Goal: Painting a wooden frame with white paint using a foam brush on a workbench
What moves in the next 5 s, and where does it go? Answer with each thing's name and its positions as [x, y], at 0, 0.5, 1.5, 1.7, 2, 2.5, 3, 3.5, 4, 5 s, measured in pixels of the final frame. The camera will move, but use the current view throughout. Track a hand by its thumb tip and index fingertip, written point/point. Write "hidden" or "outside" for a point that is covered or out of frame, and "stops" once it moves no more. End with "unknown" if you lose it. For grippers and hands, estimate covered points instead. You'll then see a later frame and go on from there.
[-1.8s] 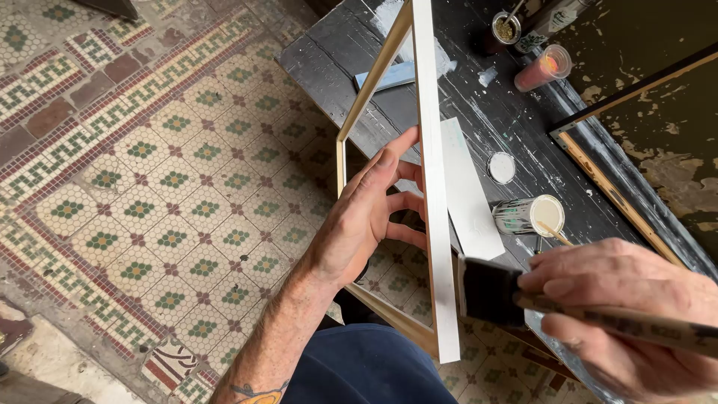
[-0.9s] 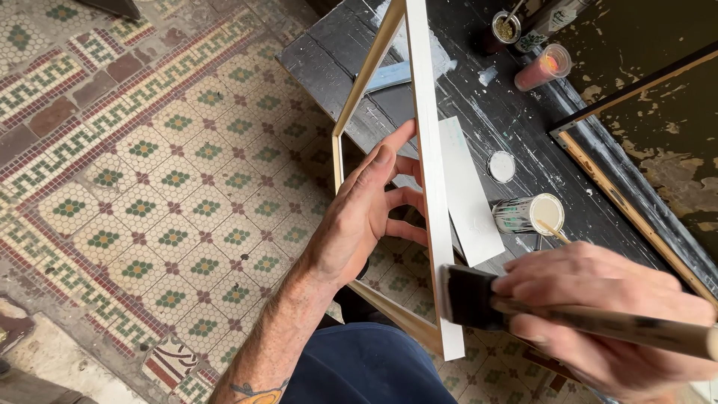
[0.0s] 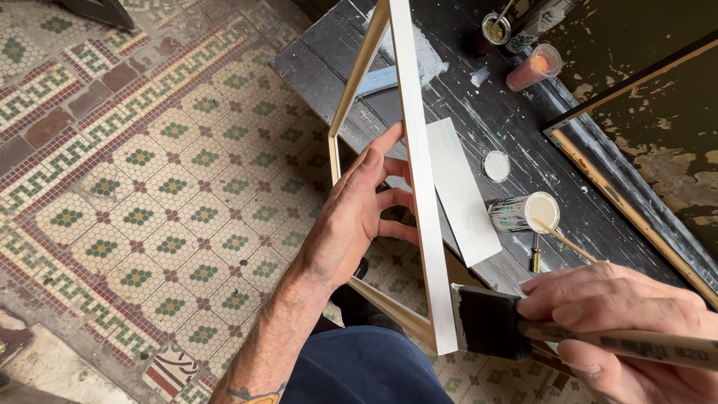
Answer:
light wooden frame with white edges: [385, 175] [388, 177] [381, 182] [376, 179] [374, 176] [372, 174] [371, 170] [374, 173] [355, 168] [356, 184]
black foam brush with wooden handle: [567, 334] [549, 318] [522, 215] [485, 313] [522, 322] [520, 310] [495, 250] [482, 193] [492, 359] [459, 175]
left hand: [375, 156]/[406, 122] [378, 155]/[411, 121] [365, 164]/[403, 130] [358, 160]/[396, 126] [357, 158]/[396, 122] [355, 157]/[391, 124] [354, 153]/[393, 121] [351, 153]/[394, 123] [326, 143]/[376, 114] [332, 160]/[382, 130]
right hand: [568, 342]/[558, 316] [522, 336]/[530, 312] [496, 225]/[504, 197] [491, 347]/[465, 319] [522, 357]/[494, 329] [516, 331]/[493, 306] [496, 281]/[473, 254] [482, 214]/[465, 179] outside/[513, 384] [459, 191]/[444, 170]

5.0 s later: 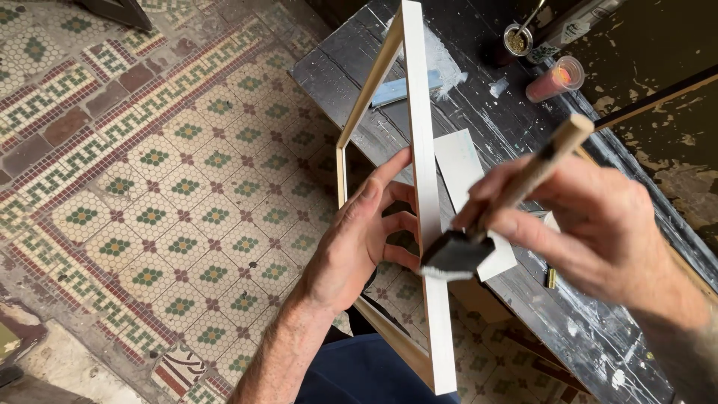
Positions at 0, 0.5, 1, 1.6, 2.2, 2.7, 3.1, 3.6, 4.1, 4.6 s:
light wooden frame with white edges: [390, 208] [385, 229] [369, 221] outside outside outside outside outside [624, 351] [607, 325]
black foam brush with wooden handle: [501, 204] outside [623, 170] [585, 359] outside outside outside outside [711, 320] [686, 284]
left hand: [372, 187]/[415, 150] [362, 219]/[407, 175] [366, 211]/[379, 164] outside/[619, 346] outside outside outside outside/[681, 390] [574, 389]/[584, 390] [549, 379]/[568, 380]
right hand: [501, 221]/[485, 198] outside [618, 163]/[615, 157] [453, 310]/[448, 288] outside/[574, 402] outside outside outside [672, 315]/[705, 296] [649, 282]/[675, 261]

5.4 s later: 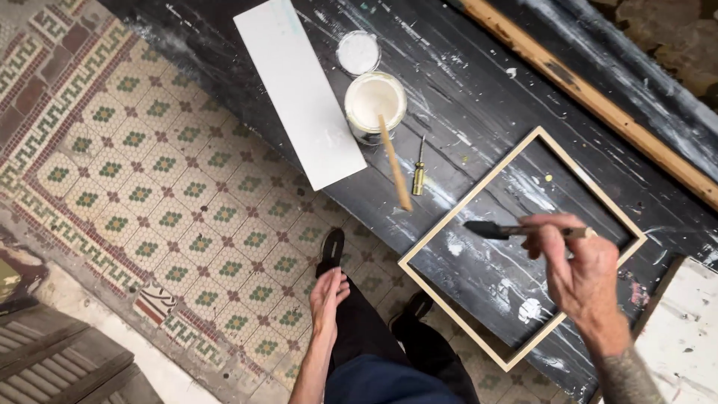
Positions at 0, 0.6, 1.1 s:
black foam brush with wooden handle: [522, 231] [312, 131] [313, 137]
left hand: [335, 278]/[341, 272] [318, 195]/[321, 201] [320, 208]/[323, 215]
right hand: [539, 229]/[522, 221] [309, 133]/[314, 132] [309, 136]/[314, 138]

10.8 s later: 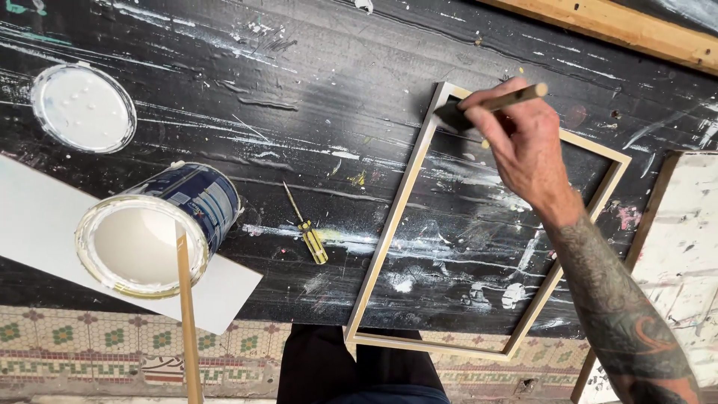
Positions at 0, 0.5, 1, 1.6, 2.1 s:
black foam brush with wooden handle: [485, 105] [490, 101] [392, 287] [188, 317] [153, 334]
right hand: [471, 116]/[466, 107] [474, 111]/[471, 105] [371, 304]/[362, 289] [189, 323]/[168, 306] [153, 338]/[139, 321]

